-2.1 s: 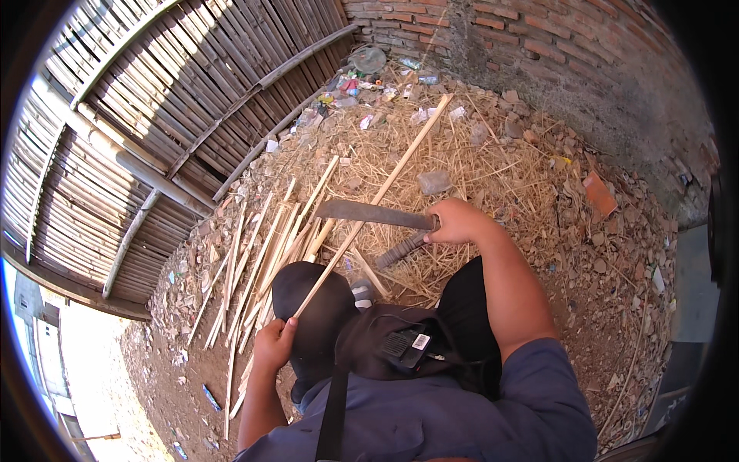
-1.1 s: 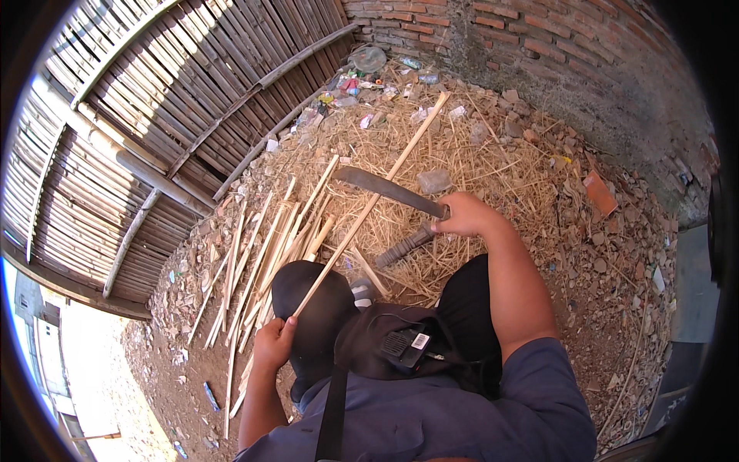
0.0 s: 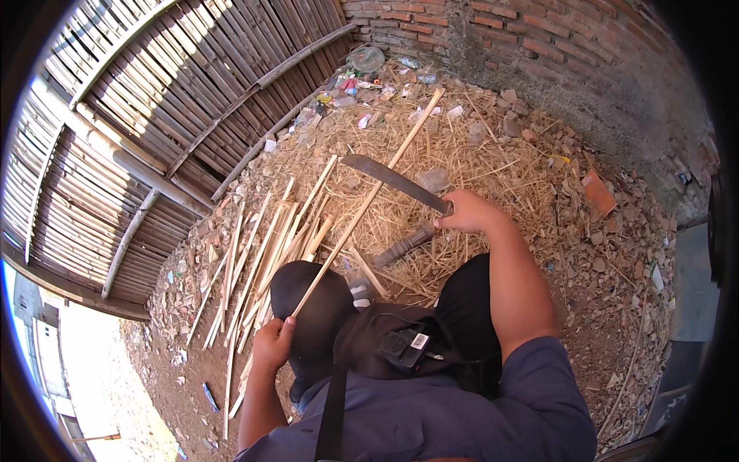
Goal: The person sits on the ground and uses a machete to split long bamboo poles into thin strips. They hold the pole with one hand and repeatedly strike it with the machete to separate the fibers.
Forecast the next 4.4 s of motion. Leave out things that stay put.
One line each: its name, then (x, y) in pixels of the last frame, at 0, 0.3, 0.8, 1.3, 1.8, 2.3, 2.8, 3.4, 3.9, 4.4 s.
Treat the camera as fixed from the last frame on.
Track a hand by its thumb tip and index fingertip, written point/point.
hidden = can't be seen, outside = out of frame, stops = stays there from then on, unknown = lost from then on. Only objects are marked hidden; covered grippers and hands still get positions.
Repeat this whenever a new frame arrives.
machete: (403, 184) (407, 185) (404, 186) (395, 201) (392, 205) (391, 205) (404, 187) stops

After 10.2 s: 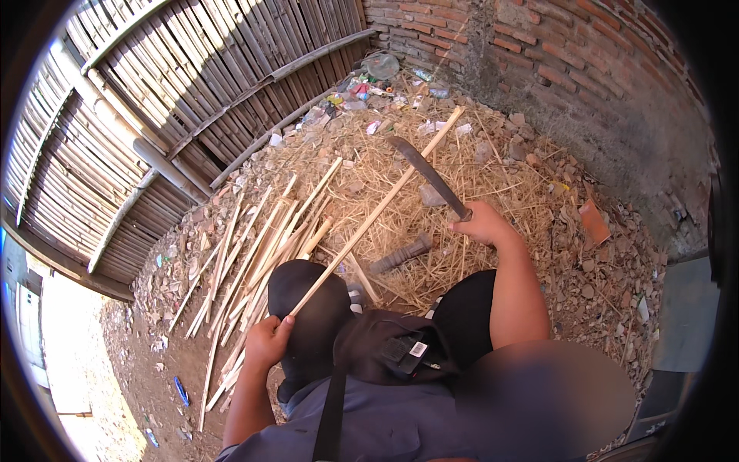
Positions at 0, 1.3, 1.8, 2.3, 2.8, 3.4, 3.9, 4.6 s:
machete: (434, 179) (417, 192) (439, 174) (437, 176) (399, 210) (398, 214) (424, 186) (414, 196)
right hand: (451, 230)/(458, 222) (443, 239)/(448, 229) (452, 225)/(458, 219) (452, 224)/(461, 219) (434, 248)/(439, 237) (433, 251)/(440, 240) (442, 232)/(451, 225) (439, 241)/(447, 231)

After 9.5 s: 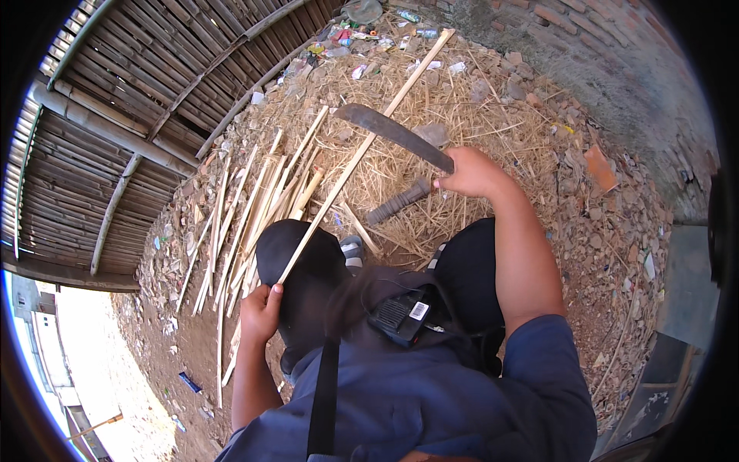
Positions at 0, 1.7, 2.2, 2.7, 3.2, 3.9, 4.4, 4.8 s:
machete: (404, 137) (429, 88) (437, 92) (424, 93) (415, 90) (330, 177) (328, 173) (340, 170)
pale bamboo strip: (360, 154) (192, 214) (260, 207) (260, 207) (260, 207) hidden hidden hidden
rough bamboo strip: hidden hidden (291, 245) (293, 256) (290, 252) (293, 159) (354, 177) (364, 199)
left hand: (281, 285)/(272, 305) (184, 285)/(170, 289) (276, 307)/(261, 307) (285, 308)/(273, 307) (285, 313)/(278, 310) (262, 263)/(259, 257) (302, 288)/(294, 271) (293, 300)/(286, 283)
right hand: (440, 183)/(446, 169) (449, 151)/(460, 144) (448, 153)/(461, 150) (434, 156)/(448, 155) (426, 154)/(440, 154) (388, 206)/(404, 196) (393, 215)/(389, 169) (401, 204)/(392, 176)

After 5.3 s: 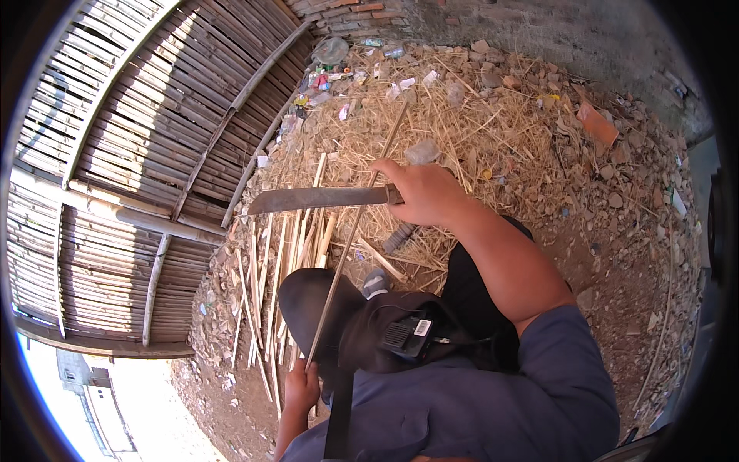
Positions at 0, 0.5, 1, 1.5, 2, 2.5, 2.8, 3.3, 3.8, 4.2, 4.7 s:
machete: (330, 196) (349, 212) (350, 191) (346, 239) (344, 254) (343, 251) (346, 202) (350, 199) (359, 169) (347, 210) (344, 244)
rough bamboo strip: (352, 233) (358, 228) (358, 217) (362, 230) (362, 229) (356, 224) (348, 222) (348, 220) (344, 221) (346, 219) (351, 226)
left hand: (314, 363)/(309, 367) (315, 352)/(313, 355) stops
right hand: (396, 206)/(388, 182) (404, 223)/(406, 212) (401, 219)/(412, 205) (398, 239)/(408, 222) (395, 243)/(404, 225) (392, 245)/(399, 230) (397, 221)/(406, 209) (401, 216)/(407, 204) (402, 194)/(409, 183) (397, 217)/(405, 204) (394, 236)/(400, 220)

